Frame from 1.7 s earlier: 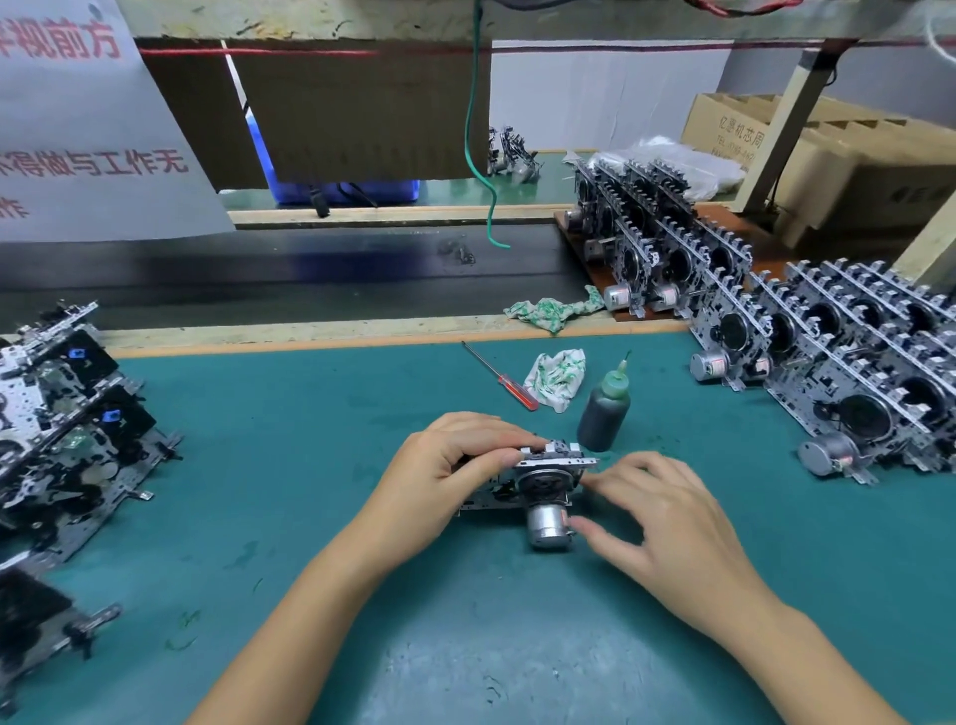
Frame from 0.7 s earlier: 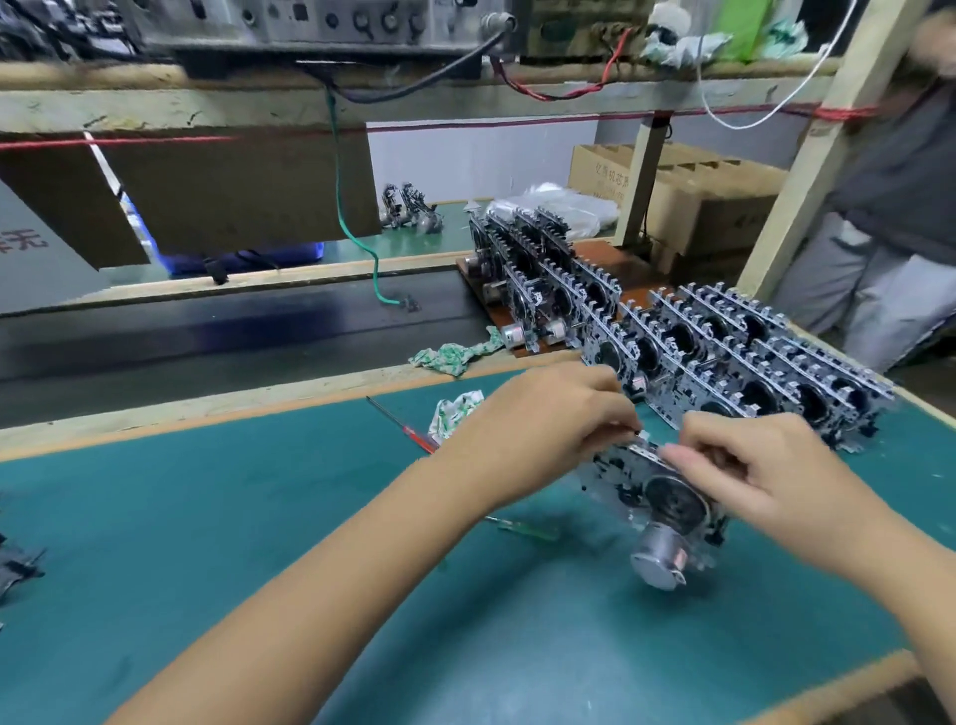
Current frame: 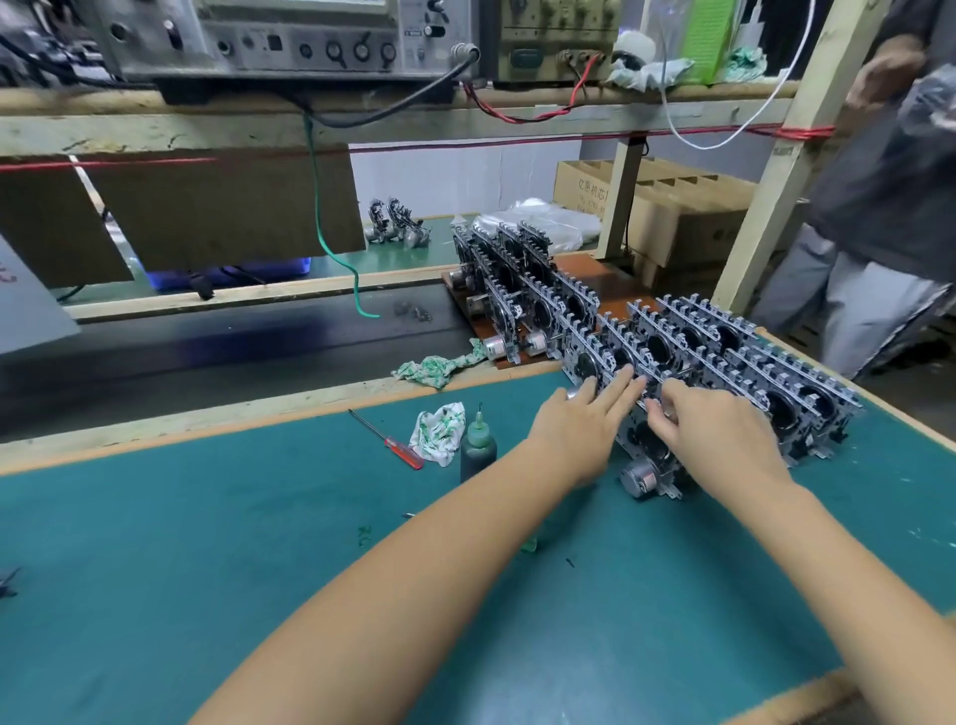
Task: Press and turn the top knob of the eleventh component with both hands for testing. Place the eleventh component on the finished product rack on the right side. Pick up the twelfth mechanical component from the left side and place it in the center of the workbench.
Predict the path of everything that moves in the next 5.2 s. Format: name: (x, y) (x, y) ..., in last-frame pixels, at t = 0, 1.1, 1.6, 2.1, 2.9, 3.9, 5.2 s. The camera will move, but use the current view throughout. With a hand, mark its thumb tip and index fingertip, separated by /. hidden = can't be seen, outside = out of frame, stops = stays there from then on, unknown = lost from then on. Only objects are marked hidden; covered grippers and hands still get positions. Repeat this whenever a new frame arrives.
metal cassette mechanism with motor: hidden outside (157, 622) (388, 595) (389, 596) (390, 598) (326, 540)
green-handled screwdriver: (527, 546) (527, 546) (527, 546) (527, 546) (527, 546) hidden (437, 542)
left hand: (606, 445)/(642, 369) outside (150, 579)/(163, 586) (414, 664)/(395, 523) (377, 696)/(352, 500) (393, 694)/(345, 497) (278, 478)/(379, 495)
right hand: (649, 398)/(675, 412) outside (254, 545)/(235, 540) (472, 596)/(459, 602) (507, 569)/(485, 588) (433, 652)/(403, 524) (422, 535)/(433, 529)

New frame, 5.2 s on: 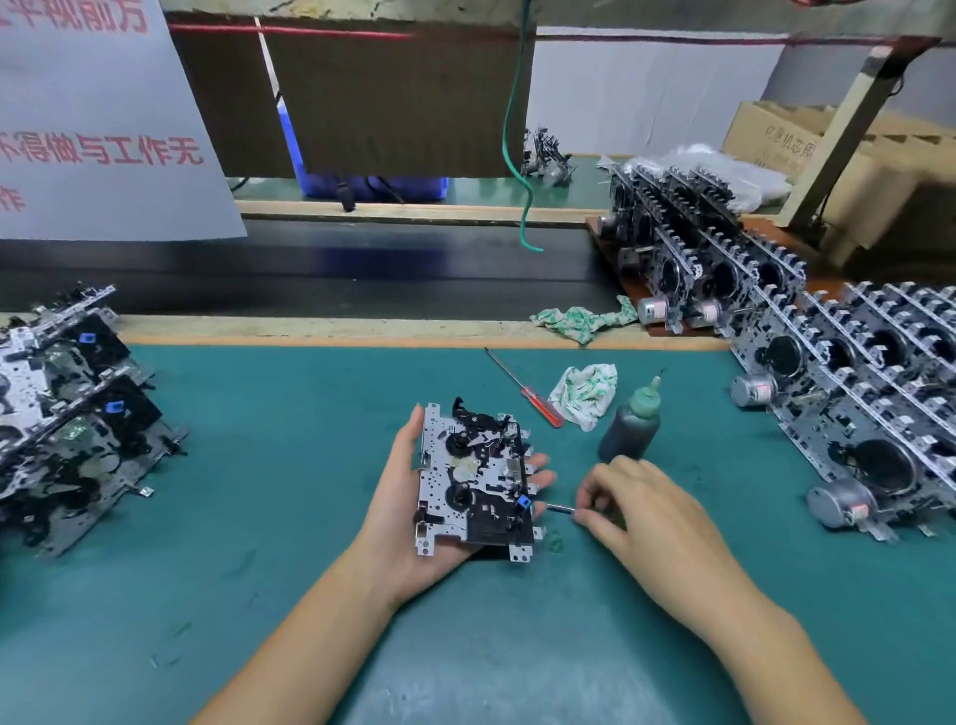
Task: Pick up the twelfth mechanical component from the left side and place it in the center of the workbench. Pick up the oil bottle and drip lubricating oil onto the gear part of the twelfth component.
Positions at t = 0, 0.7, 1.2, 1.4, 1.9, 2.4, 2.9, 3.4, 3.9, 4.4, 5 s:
metal cassette mechanism with motor: (475, 483) (489, 504) (491, 502) (493, 503) (495, 504) (500, 490) (487, 487) (491, 501) stops
green-handled screwdriver: (571, 511) (608, 563) (645, 613) (661, 627) (665, 610) (663, 584) (581, 476) (628, 546) stops
dark oil bottle with green nozzle: (632, 425) (632, 425) (632, 425) (632, 425) (632, 425) (632, 425) (632, 425) (634, 428) (654, 400) (657, 433) (653, 434)
left hand: (430, 406)/(524, 448) (455, 420)/(536, 467) (458, 421)/(537, 470) (459, 421)/(536, 469) (466, 417)/(535, 465) (444, 414)/(542, 462) (415, 409)/(528, 457) (462, 426)/(543, 459) stops
right hand: (563, 501)/(577, 498) (541, 496)/(571, 561) (535, 505)/(577, 578) (534, 505)/(593, 579) (527, 506)/(605, 567) (570, 447)/(612, 527) (574, 461)/(572, 504) (601, 447)/(653, 412) (676, 389)/(648, 380) (678, 393)/(645, 405) (656, 400)/(638, 428)

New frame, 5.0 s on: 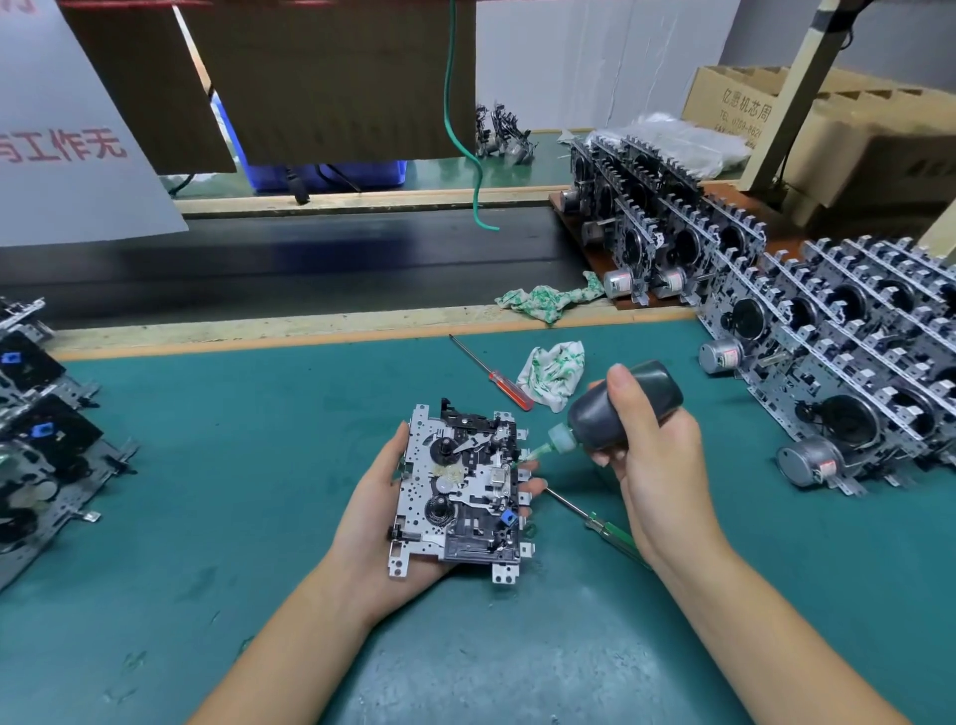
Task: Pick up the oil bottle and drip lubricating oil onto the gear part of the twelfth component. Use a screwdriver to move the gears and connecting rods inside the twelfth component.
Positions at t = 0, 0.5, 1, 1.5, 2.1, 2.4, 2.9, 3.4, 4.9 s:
metal cassette mechanism with motor: (462, 492) (462, 493) (463, 490) (465, 477) (457, 487) (467, 557) (511, 509) (508, 511) (510, 519)
green-handled screwdriver: (597, 523) (597, 523) (597, 523) (597, 523) (610, 491) (691, 483) stops
dark oil bottle with green nozzle: (615, 410) (613, 411) (611, 382) (597, 408) stops
left hand: (423, 419)/(508, 448) (426, 421)/(508, 448) (416, 419)/(507, 447) (383, 409)/(501, 446) (388, 399)/(517, 456) (428, 425)/(510, 510) (483, 586)/(407, 567) (505, 584)/(424, 582) (480, 598)/(394, 600)
right hand: (615, 374)/(601, 404) (610, 377)/(591, 404) (615, 375)/(609, 366) (561, 422)/(583, 375) (601, 526)/(598, 488) (536, 582)/(549, 513) (555, 565)/(606, 539) (544, 580)/(601, 551) (549, 575)/(612, 566)

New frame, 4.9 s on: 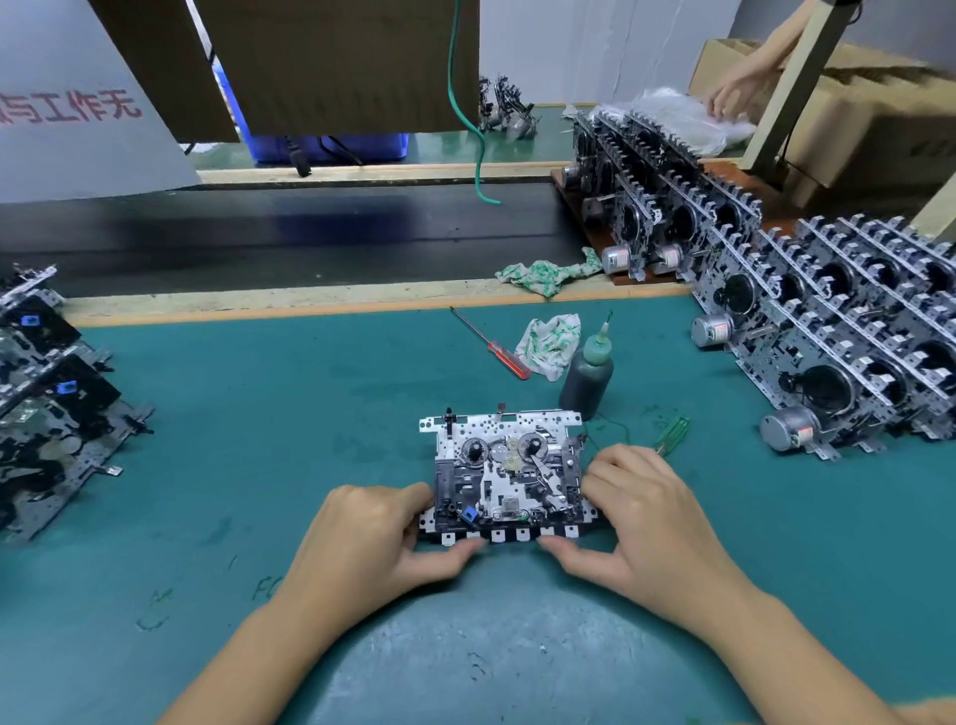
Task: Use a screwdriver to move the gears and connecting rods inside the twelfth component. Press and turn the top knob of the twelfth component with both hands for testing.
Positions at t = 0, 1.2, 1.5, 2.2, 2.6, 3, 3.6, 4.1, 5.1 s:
metal cassette mechanism with motor: (506, 475) (507, 486) (508, 493) (504, 496) (494, 479) (501, 491) (529, 477) (530, 473) (522, 480)
left hand: (477, 544)/(398, 545) (508, 575)/(411, 549) (511, 576)/(413, 564) (497, 588)/(392, 561) (445, 419)/(393, 498) (439, 445)/(377, 503) (523, 441)/(551, 425) (520, 445)/(550, 433) (525, 443)/(553, 400)
right hand: (541, 526)/(600, 520) (537, 538)/(603, 529) (536, 541)/(605, 530) (537, 533)/(606, 533) (550, 390)/(594, 507) (545, 420)/(602, 522) (527, 491)/(525, 447) (532, 489)/(529, 446) (537, 499)/(540, 435)

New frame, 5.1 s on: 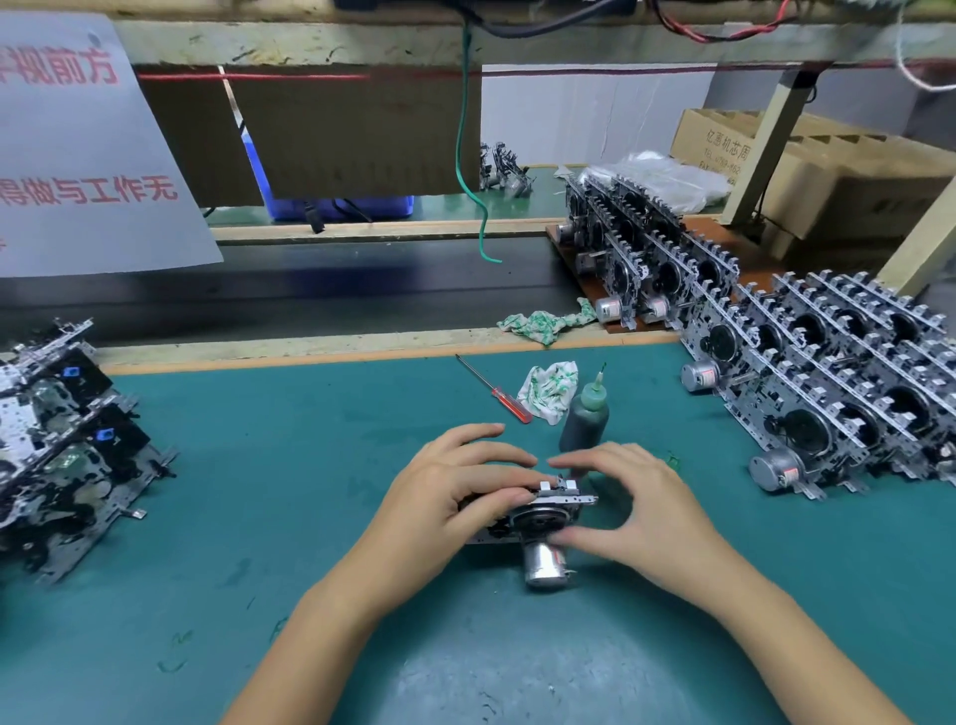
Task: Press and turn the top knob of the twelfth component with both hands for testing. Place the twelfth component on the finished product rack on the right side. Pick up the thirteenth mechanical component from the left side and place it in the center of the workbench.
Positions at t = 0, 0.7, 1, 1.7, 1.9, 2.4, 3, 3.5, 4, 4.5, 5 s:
metal cassette mechanism with motor: (529, 519) (530, 517) (527, 519) (513, 532) (585, 533) outside outside outside hidden hidden hidden
metal cassette mechanism with motor: (75, 486) (75, 486) (75, 486) (75, 486) (75, 486) (75, 486) (75, 486) (75, 486) (75, 486) (63, 498) (394, 479)
left hand: (529, 484)/(554, 444) (525, 488)/(556, 457) (531, 483)/(555, 445) (490, 488)/(493, 483) (567, 488)/(561, 482) outside outside (730, 497)/(757, 475) (156, 582)/(179, 549) (83, 504)/(43, 463) (338, 534)/(324, 520)
right hand: (542, 538)/(542, 477) (546, 530)/(559, 495) (553, 540)/(581, 531) (497, 487)/(543, 480) (566, 496)/(615, 499) outside outside (801, 530)/(806, 519) (213, 567)/(205, 532) (96, 431)/(79, 445) (436, 482)/(433, 492)

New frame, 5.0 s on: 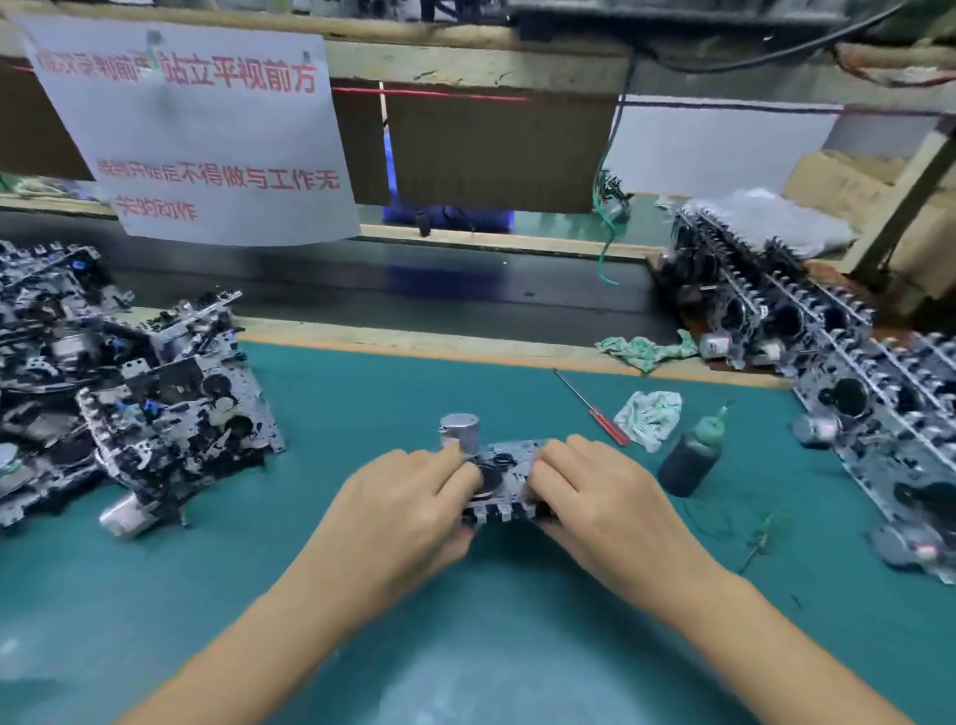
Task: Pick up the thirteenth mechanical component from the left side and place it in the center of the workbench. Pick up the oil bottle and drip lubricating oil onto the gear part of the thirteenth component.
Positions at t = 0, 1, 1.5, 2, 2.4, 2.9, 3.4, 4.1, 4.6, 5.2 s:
metal cassette mechanism with motor: (500, 478) (608, 538) (607, 544) (597, 549) (590, 535) (563, 496) (569, 505) stops
green-handled screwdriver: (760, 541) (760, 541) (760, 541) (760, 541) (760, 541) (760, 541) (691, 546) (693, 567) (717, 590) (712, 587)
left hand: (452, 519)/(446, 504) (604, 621)/(597, 446) (592, 604)/(609, 454) (595, 631)/(598, 460) (572, 471)/(561, 453) (536, 408)/(632, 465) (532, 418)/(625, 481) (537, 425)/(615, 478) stops
right hand: (546, 488)/(548, 497) (700, 523)/(688, 527) (696, 525)/(688, 521) (611, 642)/(598, 455) (614, 611)/(594, 498) (624, 524)/(623, 550) (675, 546)/(685, 552) (614, 506)/(638, 556) (614, 505)/(659, 561) (614, 508)/(654, 575)

